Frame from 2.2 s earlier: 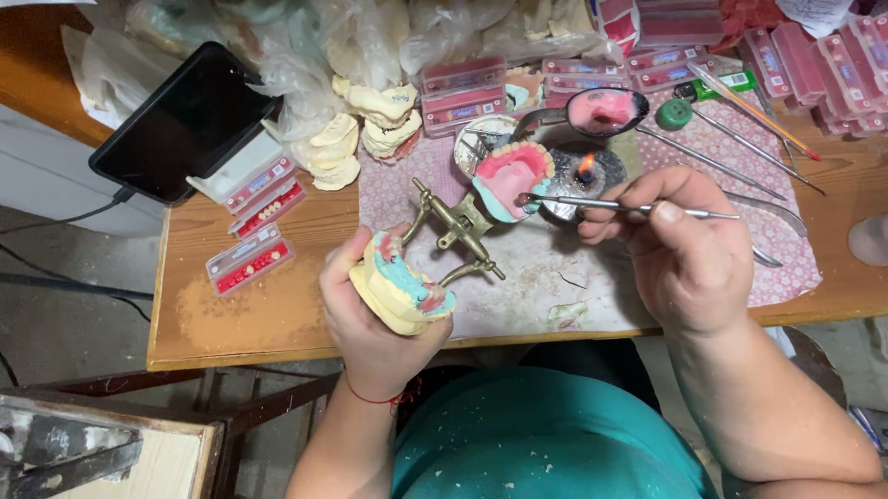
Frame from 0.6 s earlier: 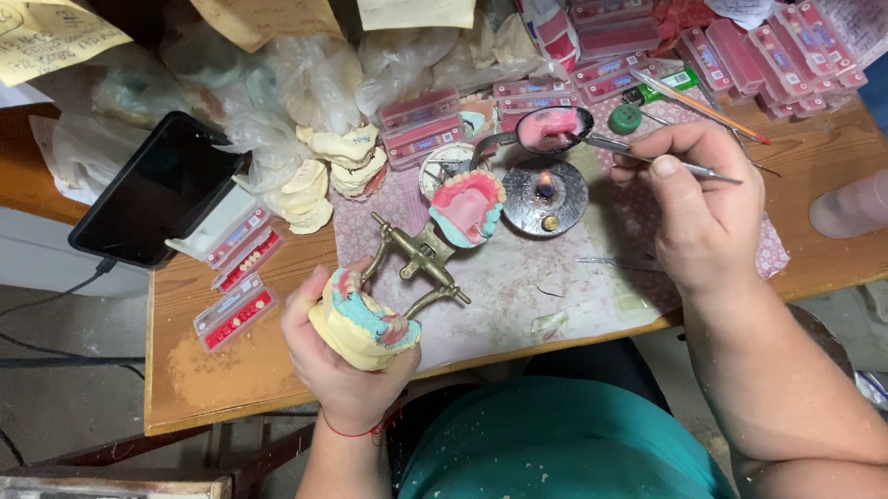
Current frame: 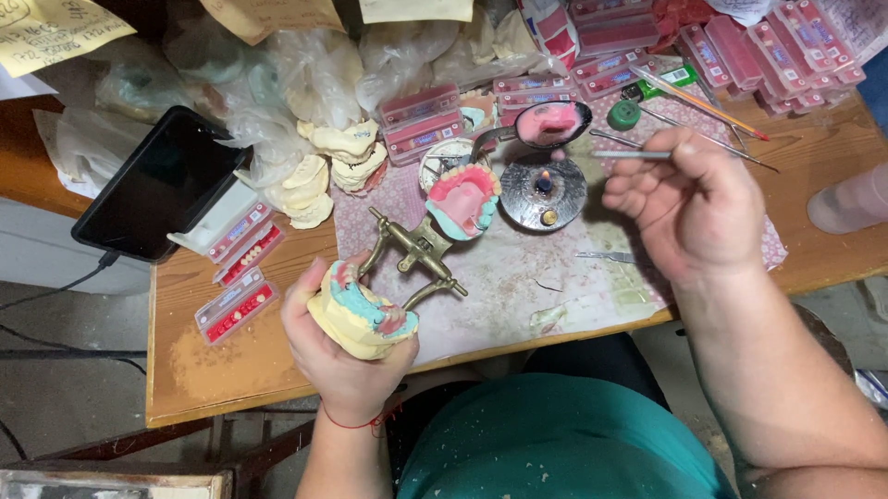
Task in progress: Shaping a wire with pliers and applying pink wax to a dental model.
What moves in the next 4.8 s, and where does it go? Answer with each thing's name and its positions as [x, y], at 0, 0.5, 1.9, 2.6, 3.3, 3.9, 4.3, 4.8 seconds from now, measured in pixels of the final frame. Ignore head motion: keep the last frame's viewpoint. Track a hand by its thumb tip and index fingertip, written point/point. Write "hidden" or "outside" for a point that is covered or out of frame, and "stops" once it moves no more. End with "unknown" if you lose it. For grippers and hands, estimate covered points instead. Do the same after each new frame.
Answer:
metal wax spatula: [676, 154] [638, 177] [579, 203] [569, 213] [614, 243] [719, 158] [683, 144] [660, 139]
round metal alcohol burner: [542, 193] [542, 193] [542, 193] [542, 193] [543, 189] [543, 166] stops
right hand: [679, 153]/[649, 144] [658, 177]/[630, 167] [602, 203]/[577, 198] [590, 213]/[565, 206] [635, 202]/[623, 236] [742, 135]/[704, 156] [692, 125]/[666, 133] [668, 127]/[640, 130]

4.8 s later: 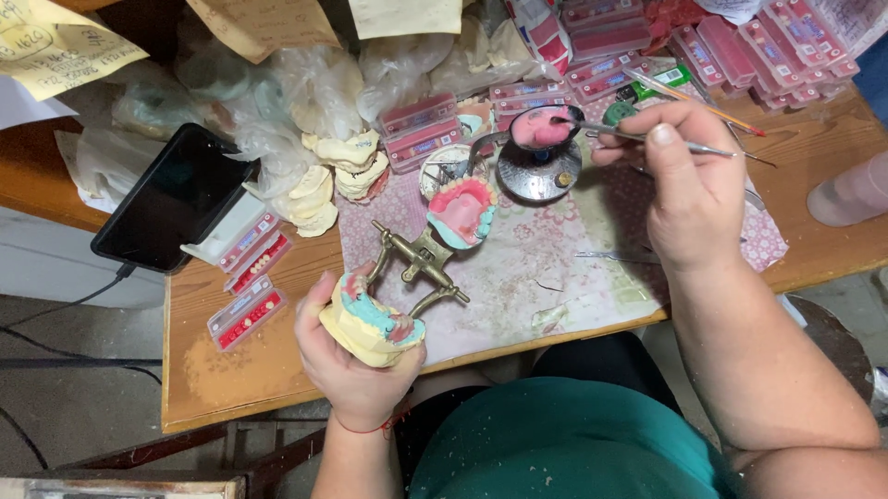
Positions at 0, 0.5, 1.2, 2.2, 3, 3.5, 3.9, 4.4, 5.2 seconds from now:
metal wax spatula: [648, 137] [670, 159] [625, 156] [626, 159] [634, 170] [565, 239] [551, 242] [557, 235] [568, 235]
left hand: [412, 323]/[326, 284] [412, 324]/[323, 286] [412, 324]/[320, 294] [423, 331]/[328, 298] [425, 328]/[344, 297] stops
right hand: [654, 126]/[628, 129] [689, 133]/[660, 149] [643, 149]/[615, 145] [644, 148]/[618, 148] [639, 164]/[621, 163] [583, 244]/[556, 235] [564, 254]/[537, 240] [571, 243]/[544, 229] [582, 242]/[554, 231]

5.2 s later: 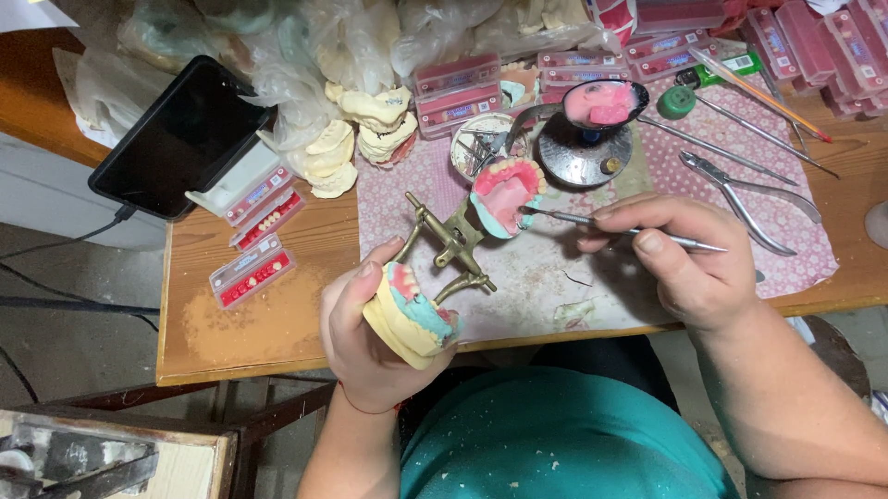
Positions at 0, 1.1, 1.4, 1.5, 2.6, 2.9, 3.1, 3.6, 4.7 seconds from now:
metal wax spatula: [623, 230] [744, 135] [732, 141] [732, 142] [697, 146] [697, 147] [696, 148] [699, 147] [714, 130]
right hand: [640, 240]/[605, 223] [780, 122]/[743, 127] [763, 125]/[726, 132] [764, 127]/[727, 132] [723, 140]/[688, 136] [722, 142]/[688, 136] [721, 143]/[687, 137] [724, 143]/[690, 139] [743, 123]/[711, 121]

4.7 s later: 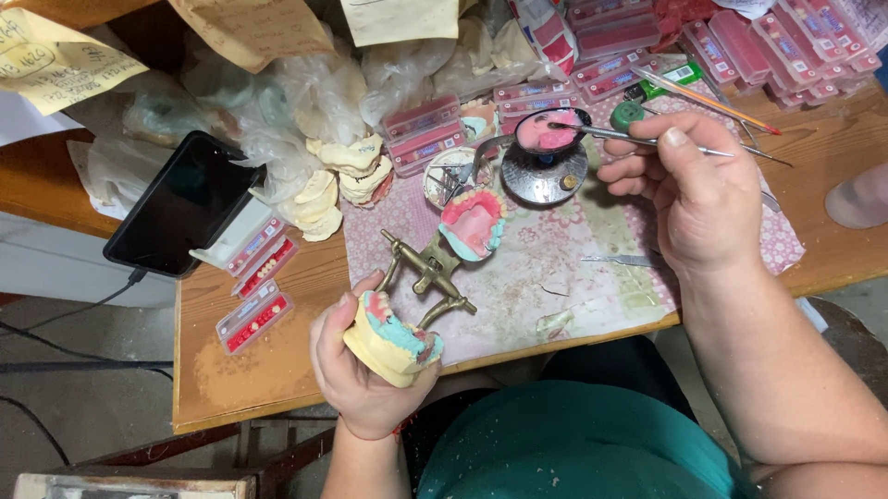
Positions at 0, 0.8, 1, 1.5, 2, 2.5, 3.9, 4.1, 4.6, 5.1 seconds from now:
metal wax spatula: [642, 140] [666, 141] [663, 139] [640, 143] [639, 144] [636, 179] [569, 252] [571, 253] [558, 282] [558, 276]
right hand: [663, 132]/[640, 133] [689, 131]/[662, 134] [686, 130]/[660, 130] [661, 133]/[637, 136] [660, 134]/[636, 138] [662, 174]/[634, 173] [589, 262]/[567, 257] [591, 264]/[567, 257] [570, 303]/[551, 288] [581, 310]/[559, 291]

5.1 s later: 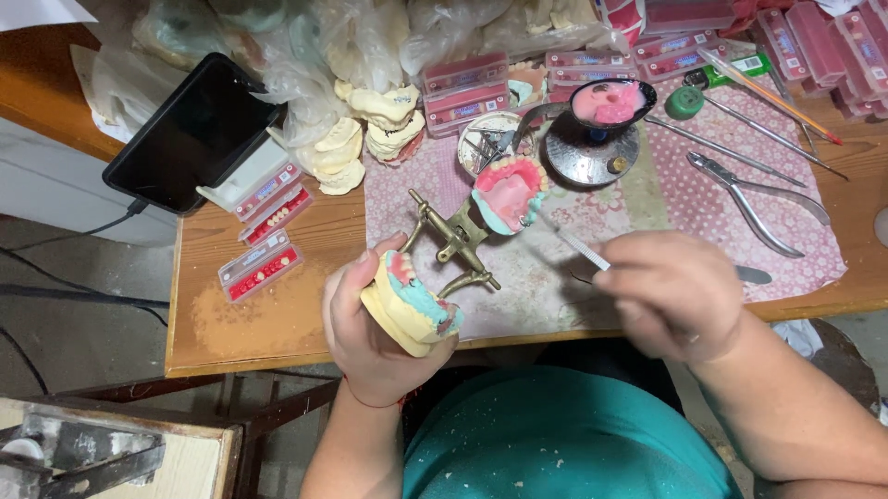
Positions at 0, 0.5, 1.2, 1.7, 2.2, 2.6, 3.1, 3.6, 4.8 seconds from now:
metal wax spatula: [604, 265] [723, 128] [720, 129] [636, 211] [612, 222] [604, 237] [604, 231] [617, 249] [714, 132]
right hand: [624, 304]/[601, 280] [767, 118]/[727, 120] [766, 124]/[726, 122] [671, 214]/[637, 206] [637, 233]/[609, 218] [626, 250]/[596, 232] [626, 247]/[597, 227] [643, 262]/[610, 248] [754, 131]/[721, 121]

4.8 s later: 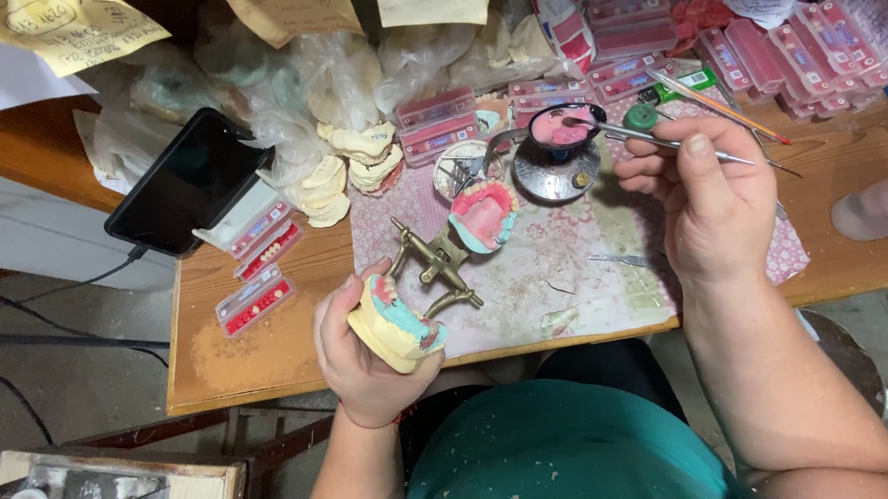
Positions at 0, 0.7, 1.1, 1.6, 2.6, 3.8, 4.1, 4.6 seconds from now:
metal wax spatula: [658, 141] [580, 254] [568, 274] [564, 284] [622, 222] [594, 233] [567, 261] [568, 274]
left hand: [437, 324]/[357, 287] [426, 320]/[342, 275] [420, 317]/[338, 273] stops
right hand: [689, 138]/[664, 131] [602, 267]/[578, 250] [583, 293]/[562, 277] [574, 305]/[552, 286] [648, 249]/[630, 232] [617, 245]/[591, 231] [589, 278]/[564, 260] [586, 294]/[562, 277]

